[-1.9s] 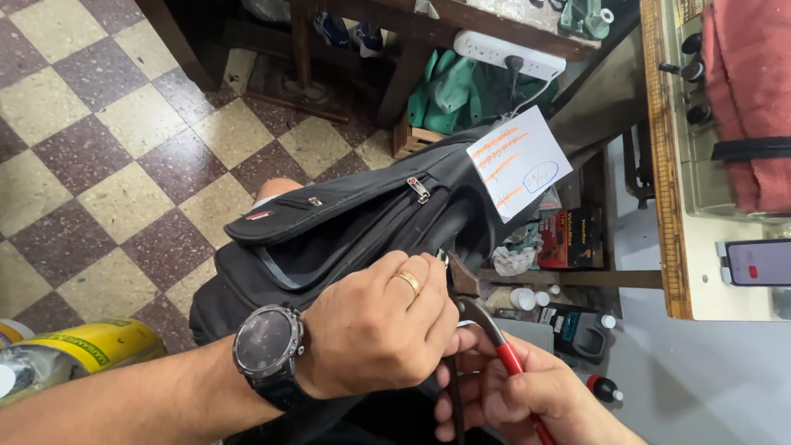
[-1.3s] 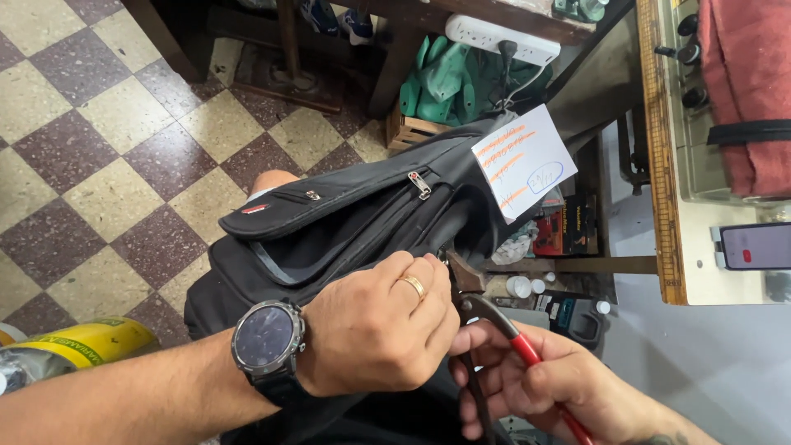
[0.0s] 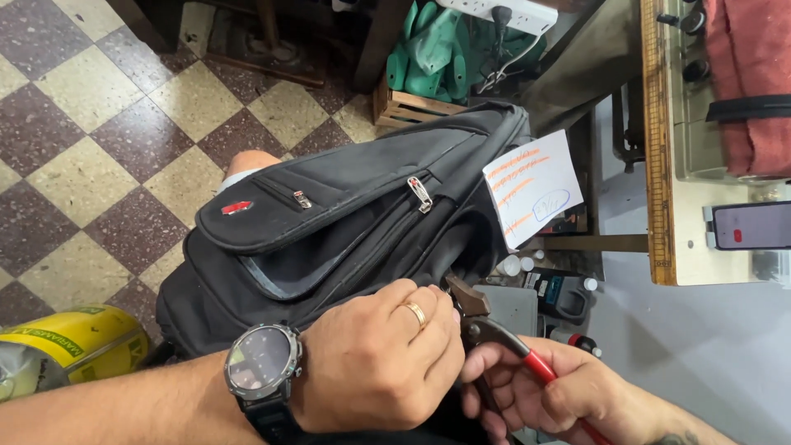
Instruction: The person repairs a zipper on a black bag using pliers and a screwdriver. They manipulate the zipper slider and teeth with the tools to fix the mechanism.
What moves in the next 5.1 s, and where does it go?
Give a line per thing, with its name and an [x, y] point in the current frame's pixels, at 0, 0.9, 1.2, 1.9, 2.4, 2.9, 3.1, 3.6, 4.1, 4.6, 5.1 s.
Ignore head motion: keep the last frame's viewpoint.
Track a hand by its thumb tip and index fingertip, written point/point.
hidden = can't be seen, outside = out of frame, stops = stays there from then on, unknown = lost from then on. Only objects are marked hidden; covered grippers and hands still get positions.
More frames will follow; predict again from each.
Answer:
black backpack with paper tag: [340, 241] [335, 252] [331, 257] [322, 247] [317, 235] [316, 248] [322, 236] [341, 217] [360, 212] [352, 225] [356, 234]
pincers with one red handle: [497, 341] [498, 360] [501, 365] [489, 350] [441, 299] [428, 290] [429, 288] [529, 303] [496, 294] [526, 194] [510, 209]
left hand: [460, 341]/[456, 314] [463, 397]/[452, 361] [468, 402]/[447, 364] [404, 275]/[410, 284] [429, 312]/[394, 306] [428, 258]/[402, 220] [418, 207]/[417, 200] [453, 184]/[445, 202] [475, 172]/[429, 222] [432, 186]/[447, 191] [438, 215]/[425, 251]
right hand: [554, 422]/[466, 383] [558, 433]/[455, 399] [554, 436]/[467, 409] [538, 418]/[460, 377] [410, 362]/[402, 317] [405, 366]/[396, 328] [413, 369]/[388, 302] [493, 350]/[503, 329] [476, 355]/[460, 303] [486, 213]/[495, 184] [468, 224]/[475, 220]

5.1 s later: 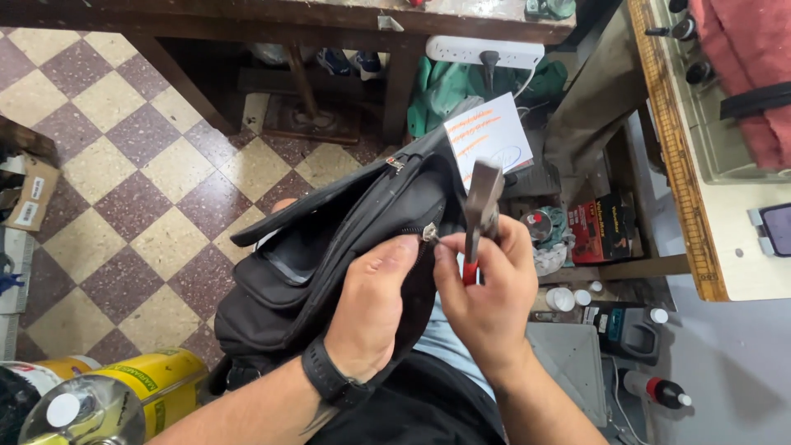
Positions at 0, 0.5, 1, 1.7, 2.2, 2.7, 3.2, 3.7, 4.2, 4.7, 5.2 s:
black backpack with paper tag: [340, 260] [330, 249] [336, 256] [346, 246] [360, 243] [378, 243] [353, 263] [354, 268] [344, 266] [340, 266] [357, 248]
pincers with one red handle: [478, 229] [484, 306] [419, 333] [424, 319] [432, 314] [433, 299] [482, 338] [496, 347] [500, 354] [493, 354] [483, 343]
left hand: [413, 239]/[401, 271] [404, 239]/[412, 269] [380, 235]/[405, 251] [394, 246]/[376, 274] [402, 237]/[395, 268] [409, 223]/[396, 260] [446, 296]/[443, 300] [466, 307]/[463, 310] [473, 310]/[470, 296] [455, 315]/[455, 317] [437, 272]/[445, 271]
right hand: [442, 245]/[447, 241] [469, 381]/[466, 333] [466, 427]/[389, 348] [434, 408]/[365, 318] [446, 405]/[390, 311] [421, 386]/[379, 287] [504, 423]/[447, 341] [511, 426]/[458, 358] [497, 438]/[460, 386] [528, 439]/[460, 380] outside/[445, 349]

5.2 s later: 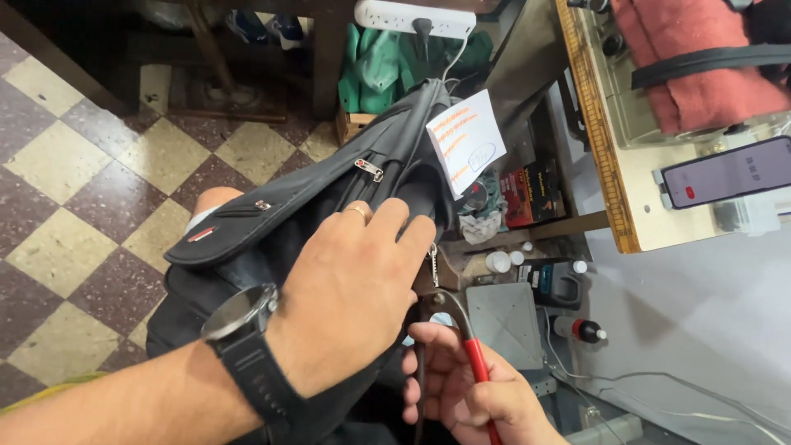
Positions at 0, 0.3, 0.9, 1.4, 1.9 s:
pincers with one red handle: [449, 321] [452, 321] [467, 325] [480, 332] [478, 342]
left hand: [399, 258]/[407, 256] [409, 267]/[409, 282] [422, 293]/[421, 305] [423, 302]/[422, 317] [411, 296]/[416, 321]
right hand: [472, 420]/[411, 333] [480, 413]/[420, 337] [510, 410]/[443, 346] [535, 405]/[451, 349] [516, 424]/[445, 386]

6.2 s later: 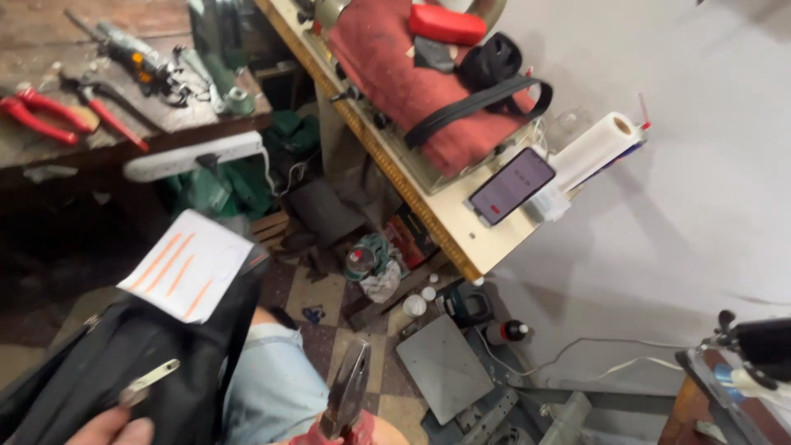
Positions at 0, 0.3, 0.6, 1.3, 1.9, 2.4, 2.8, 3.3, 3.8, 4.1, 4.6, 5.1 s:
combination pliers with thick red handles: [342, 414] outside outside outside outside outside outside outside outside outside outside outside
right hand: [372, 384]/[336, 400] outside outside outside outside outside outside outside outside outside outside outside

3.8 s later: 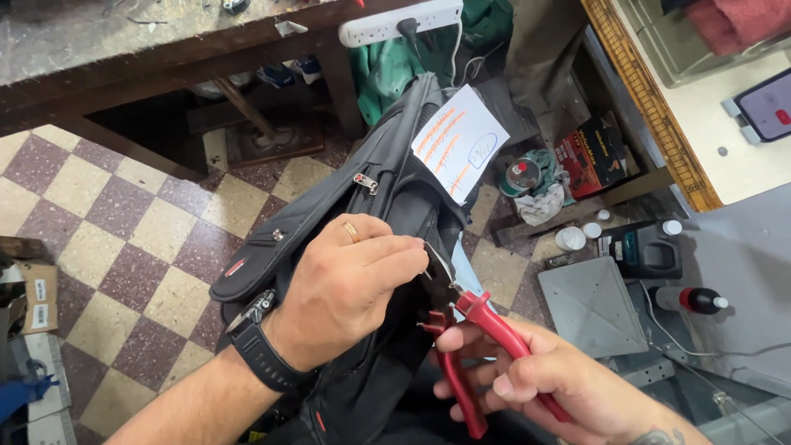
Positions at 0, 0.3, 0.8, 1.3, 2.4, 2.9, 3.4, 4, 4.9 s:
black backpack with paper tag: [340, 253] [340, 254] [319, 259] [317, 260] [300, 255] [306, 221] [310, 205] [316, 290] [286, 285]
combination pliers with thick red handles: [462, 319] [463, 324] [464, 334] [462, 344] [512, 381] [634, 208] outside outside outside
left hand: [392, 250]/[417, 267] [421, 270]/[428, 264] [407, 285]/[413, 285] [401, 295]/[406, 307] [400, 274]/[399, 301] [398, 256]/[426, 249] [366, 244]/[404, 225] [370, 203]/[413, 189] [263, 61]/[289, 87]
right hand: [503, 396]/[446, 345] [498, 404]/[455, 355] [511, 410]/[455, 362] [510, 418]/[470, 396] [548, 438]/[507, 425] [673, 274]/[659, 262] outside [401, 216]/[403, 204] [323, 194]/[326, 211]

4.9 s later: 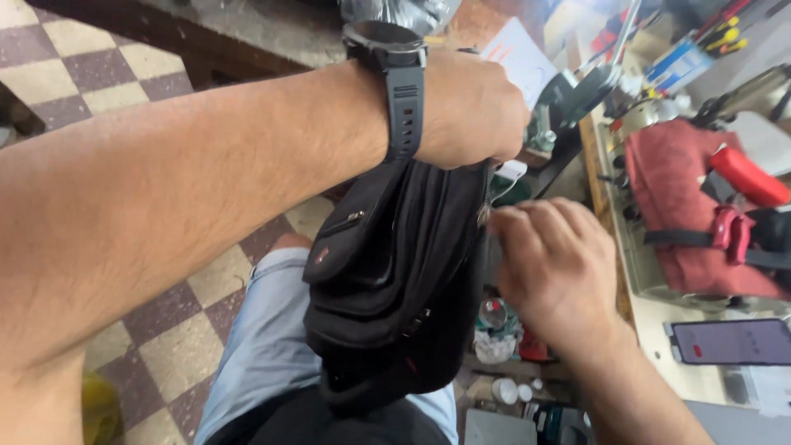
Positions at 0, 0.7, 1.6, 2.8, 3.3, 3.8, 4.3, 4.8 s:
black backpack with paper tag: [402, 266] [389, 227] [468, 203] [452, 221] [448, 245] [427, 249] [444, 252] [444, 256]
left hand: [474, 137]/[471, 156] [324, 54]/[335, 46] [520, 33]/[495, 45] [490, 296]/[488, 281] [424, 260]/[446, 244] [428, 307]/[438, 287] [395, 242]/[410, 234] [397, 270]/[414, 252]
right hand: [506, 219]/[495, 229] [589, 258]/[560, 268] [669, 87]/[659, 88] [556, 121]/[527, 127] [495, 181]/[509, 166] [504, 189]/[505, 178] [538, 200]/[536, 182] [490, 159]/[486, 165]

